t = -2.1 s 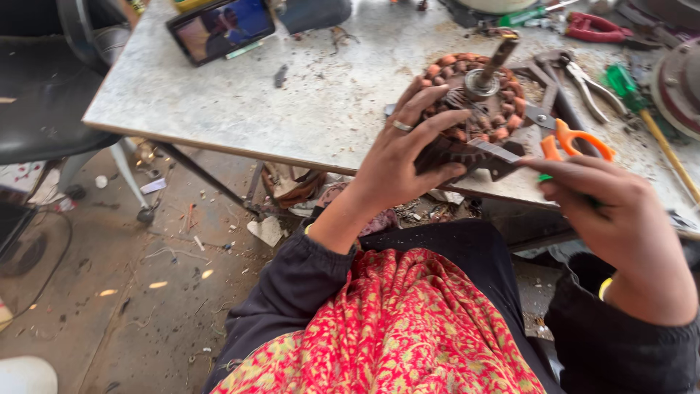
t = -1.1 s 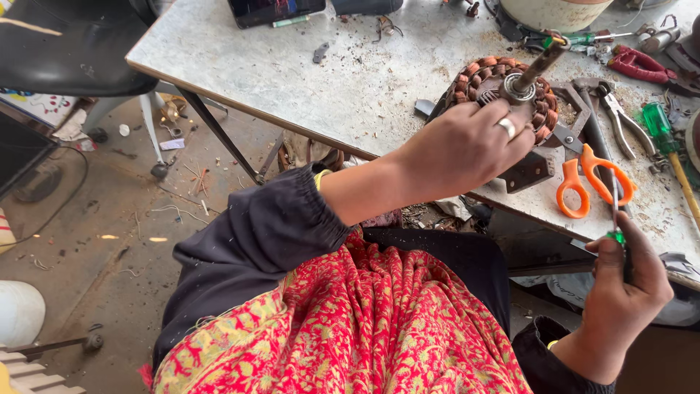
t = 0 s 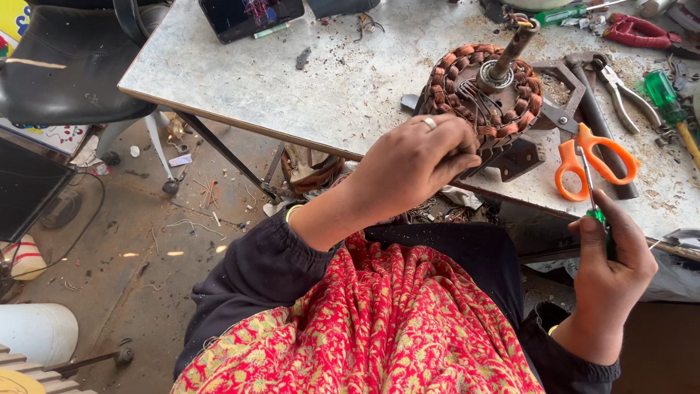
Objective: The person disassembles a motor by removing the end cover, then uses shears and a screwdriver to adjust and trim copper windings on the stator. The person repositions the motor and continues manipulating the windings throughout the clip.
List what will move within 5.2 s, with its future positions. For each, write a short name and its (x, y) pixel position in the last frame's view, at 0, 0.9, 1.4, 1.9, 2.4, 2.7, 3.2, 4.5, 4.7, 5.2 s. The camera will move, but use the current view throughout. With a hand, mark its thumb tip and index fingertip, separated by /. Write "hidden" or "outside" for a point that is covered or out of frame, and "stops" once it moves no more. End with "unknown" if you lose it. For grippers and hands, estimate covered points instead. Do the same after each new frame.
small green-handled screwdriver: (595, 210) (581, 211) (567, 207) (532, 194) (525, 168) (525, 167) (517, 165) (522, 149) (522, 146) (495, 114)
left hand: (482, 164)/(465, 151) (466, 139)/(463, 127) (469, 127)/(461, 113) (472, 139)/(474, 107) (456, 151)/(452, 86) (453, 153)/(449, 88) (454, 154)/(451, 86) (473, 162)/(476, 117) (466, 166)/(468, 119) (459, 156)/(460, 109)
right hand: (585, 217)/(597, 200) (572, 218)/(583, 198) (558, 217)/(570, 193) (533, 212)/(537, 181) (530, 195)/(526, 160) (537, 196)/(526, 153) (532, 198)/(523, 157) (502, 154)/(523, 138) (500, 146)/(510, 138) (486, 114)/(497, 107)

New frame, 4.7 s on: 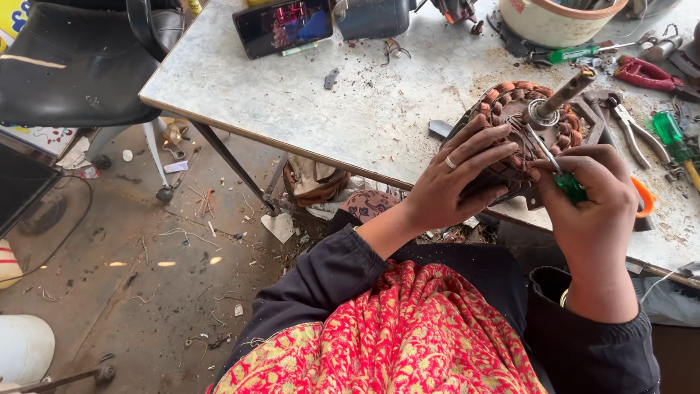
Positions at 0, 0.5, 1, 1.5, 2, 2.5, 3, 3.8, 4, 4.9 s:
small green-handled screwdriver: (560, 174) (536, 142) (582, 165) (606, 196) (570, 213) (575, 241) stops
left hand: (504, 190)/(513, 145) (500, 180)/(506, 135) (507, 167)/(517, 149) (516, 166)/(502, 148) (512, 164)/(510, 153) (512, 160)/(508, 148) (508, 157)/(515, 143) (512, 147)/(497, 145) (508, 141)/(497, 133) (502, 138)/(487, 130)
right hand: (537, 172)/(548, 166) (526, 141)/(538, 135) (547, 175)/(558, 157) (574, 193)/(602, 173) (558, 224)/(573, 202) (560, 249)/(575, 233) (566, 250)/(581, 237) stops

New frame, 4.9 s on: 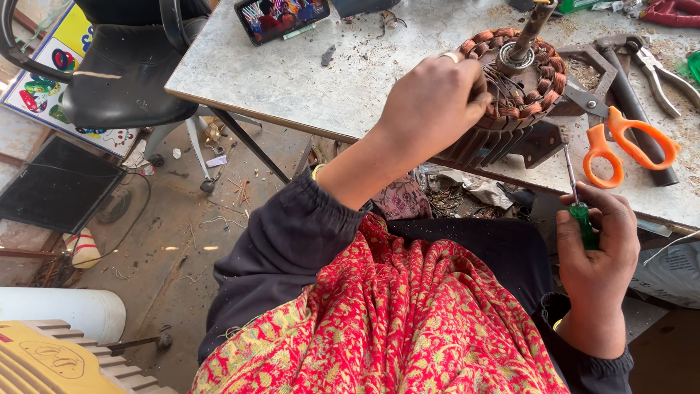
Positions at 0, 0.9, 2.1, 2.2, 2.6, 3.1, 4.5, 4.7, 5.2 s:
small green-handled screwdriver: (577, 204) (573, 204) (555, 202) (558, 183) (539, 138) (533, 129) (543, 149) (534, 150) (541, 147)
left hand: (484, 99)/(467, 93) (486, 96)/(483, 76) (483, 115)/(481, 94) (482, 116)/(482, 94) (478, 119)/(477, 100) (479, 126)/(479, 100) (488, 131)/(486, 82) (487, 132)/(485, 87) (522, 131)/(485, 93)
right hand: (562, 211)/(579, 195) (558, 210)/(573, 195) (548, 209)/(557, 183) (558, 200)/(560, 172) (565, 166)/(543, 133) (561, 156)/(535, 125) (555, 174)/(545, 142) (542, 175)/(533, 143) (544, 169)/(546, 143)

